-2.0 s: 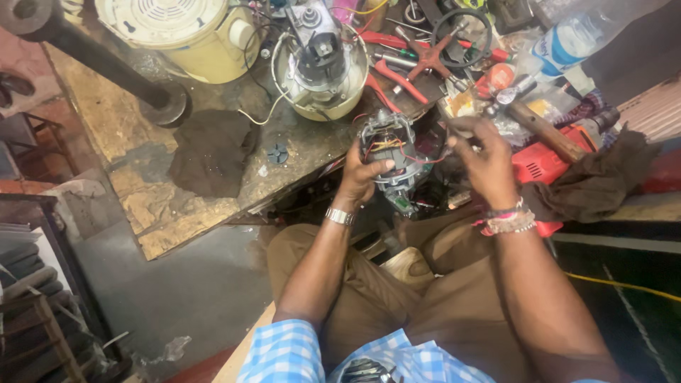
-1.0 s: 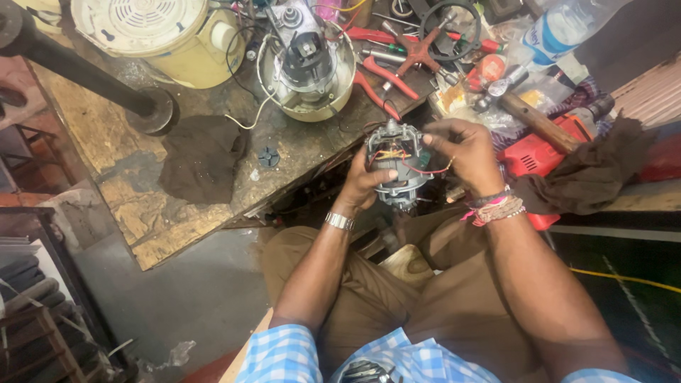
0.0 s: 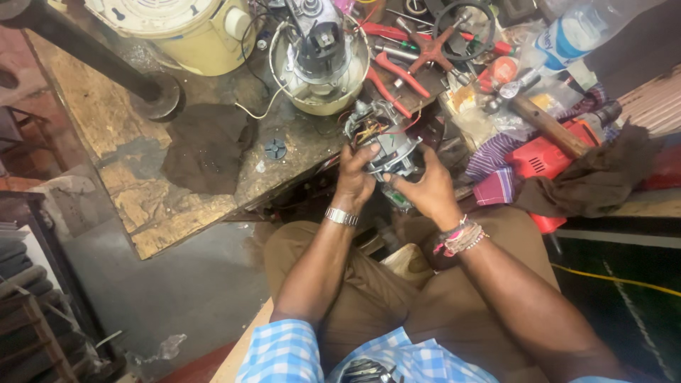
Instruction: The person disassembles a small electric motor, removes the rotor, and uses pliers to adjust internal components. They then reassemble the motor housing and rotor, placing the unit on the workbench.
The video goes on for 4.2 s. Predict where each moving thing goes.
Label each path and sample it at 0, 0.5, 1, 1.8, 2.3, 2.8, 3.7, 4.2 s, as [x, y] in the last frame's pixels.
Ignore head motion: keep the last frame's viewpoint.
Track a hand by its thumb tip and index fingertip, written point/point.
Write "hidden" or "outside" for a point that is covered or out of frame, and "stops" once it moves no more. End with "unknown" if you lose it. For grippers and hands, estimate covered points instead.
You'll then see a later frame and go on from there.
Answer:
small electric motor with red wires: [383, 145] [379, 144] [378, 145] [378, 154] [383, 154] [395, 153] stops
red-handled pliers: [389, 78] [389, 78] [389, 78] [389, 78] [403, 74] [459, 116] [450, 157] [448, 163]
left hand: [374, 148]/[371, 124] [372, 147]/[366, 124] [376, 154]/[361, 121] [383, 156]/[368, 126] [390, 162]/[371, 128] [406, 168]/[379, 128] [410, 166]/[381, 130] [410, 164]/[378, 128]
right hand: [386, 179]/[418, 142] [394, 174]/[420, 135] [393, 181]/[419, 136] [408, 120]/[408, 94] [415, 93]/[428, 94] [473, 168]/[466, 158] [485, 203]/[471, 160] [480, 208]/[462, 166]

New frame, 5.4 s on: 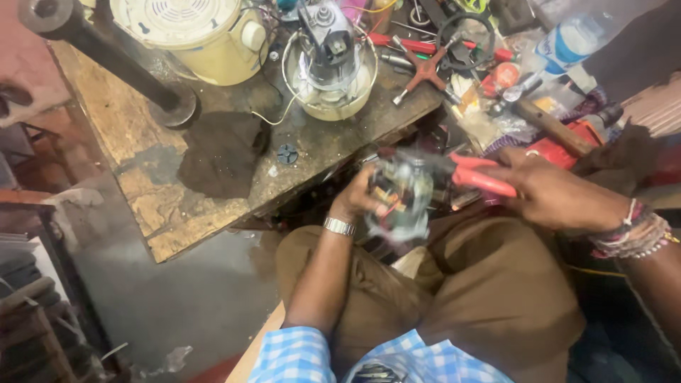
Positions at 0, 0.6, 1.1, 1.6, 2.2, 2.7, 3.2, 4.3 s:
small electric motor with red wires: [400, 195] [406, 176] [406, 172] [407, 211] [396, 174] stops
red-handled pliers: [466, 172] [463, 160] [450, 169] [469, 181] [458, 51] stops
left hand: [389, 217]/[408, 176] [417, 188]/[401, 146] [420, 183]/[393, 141] [383, 225]/[409, 184] [399, 179]/[394, 143] [403, 182]/[390, 146] [403, 187]/[392, 153] [404, 188]/[396, 155]
right hand: [517, 206]/[468, 179] [496, 199]/[479, 164] [483, 214]/[468, 176] [508, 215]/[470, 188] [467, 89]/[470, 57] [403, 138]/[407, 137] [406, 141]/[402, 139] [406, 140]/[412, 142]

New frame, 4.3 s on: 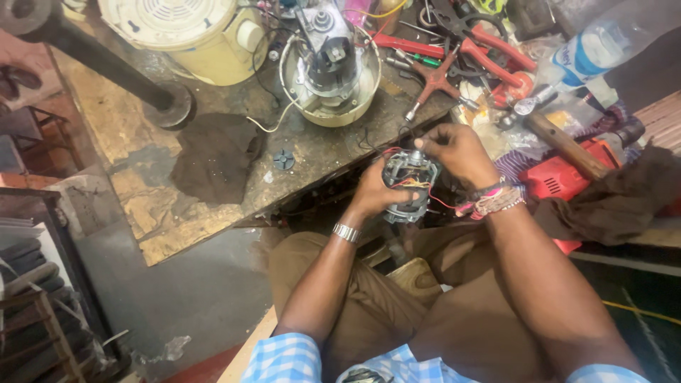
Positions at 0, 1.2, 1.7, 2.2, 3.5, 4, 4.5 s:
small electric motor with red wires: [409, 183] [408, 185] [409, 186] [408, 186] [408, 185] [407, 188] [292, 181]
left hand: [415, 197]/[408, 159] [415, 197]/[407, 160] [415, 197]/[406, 158] [415, 197]/[404, 156] [413, 198]/[405, 158] [411, 198]/[405, 158] [307, 193]/[270, 147]
right hand: [420, 145]/[427, 145] [420, 146]/[417, 146] [423, 148]/[417, 146] [421, 147]/[421, 145] [419, 144]/[414, 144] [425, 136]/[421, 137] [446, 123]/[444, 120]

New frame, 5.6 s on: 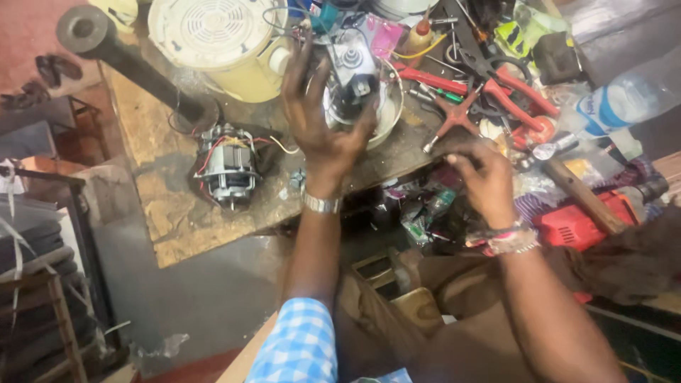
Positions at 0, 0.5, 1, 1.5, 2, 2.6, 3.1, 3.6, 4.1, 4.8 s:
left hand: [378, 89]/[326, 51] [352, 97]/[338, 96] [351, 91]/[335, 92] [152, 154]/[101, 156] [150, 188]/[104, 191] [169, 190]/[124, 193] [173, 201]/[132, 204] [164, 182]/[127, 185] [173, 130]/[119, 116] [338, 47]/outside
right hand: [453, 159]/[456, 150] [380, 32]/[380, 25] [361, 33]/[361, 24] [397, 32]/[392, 23] [426, 138]/[420, 130] [485, 64]/[486, 54] [382, 12]/outside outside [346, 14]/outside [350, 15]/outside

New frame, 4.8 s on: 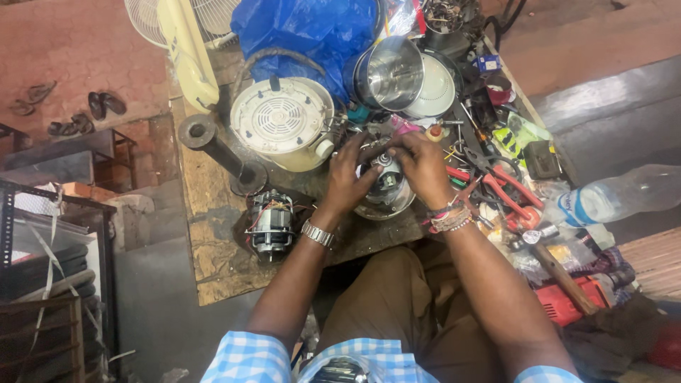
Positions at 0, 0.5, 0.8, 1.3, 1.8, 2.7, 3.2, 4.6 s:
left hand: [381, 167]/[363, 131] [381, 168]/[364, 129] [381, 168]/[363, 129] [380, 169]/[363, 129] [381, 168]/[364, 128] [380, 168]/[365, 130] [380, 169]/[365, 130] [378, 171]/[378, 142]

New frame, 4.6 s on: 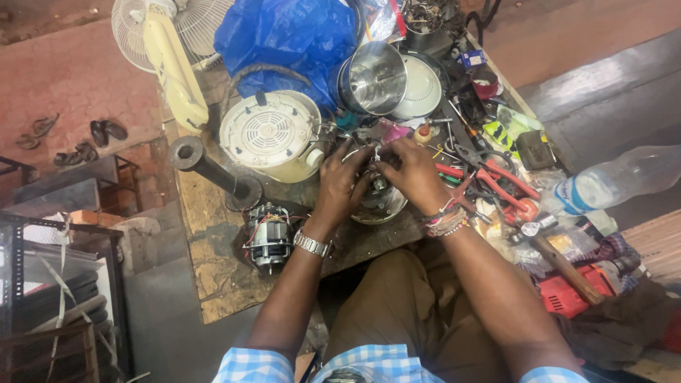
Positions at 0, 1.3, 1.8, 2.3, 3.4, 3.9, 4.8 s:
left hand: [371, 176]/[368, 148] [371, 179]/[371, 156] [373, 181]/[353, 137] stops
right hand: [378, 166]/[384, 154] [385, 153]/[389, 141] [378, 162]/[378, 155] [381, 162]/[382, 153] [384, 155]/[389, 144] [372, 163]/[383, 146] [374, 162]/[386, 147]

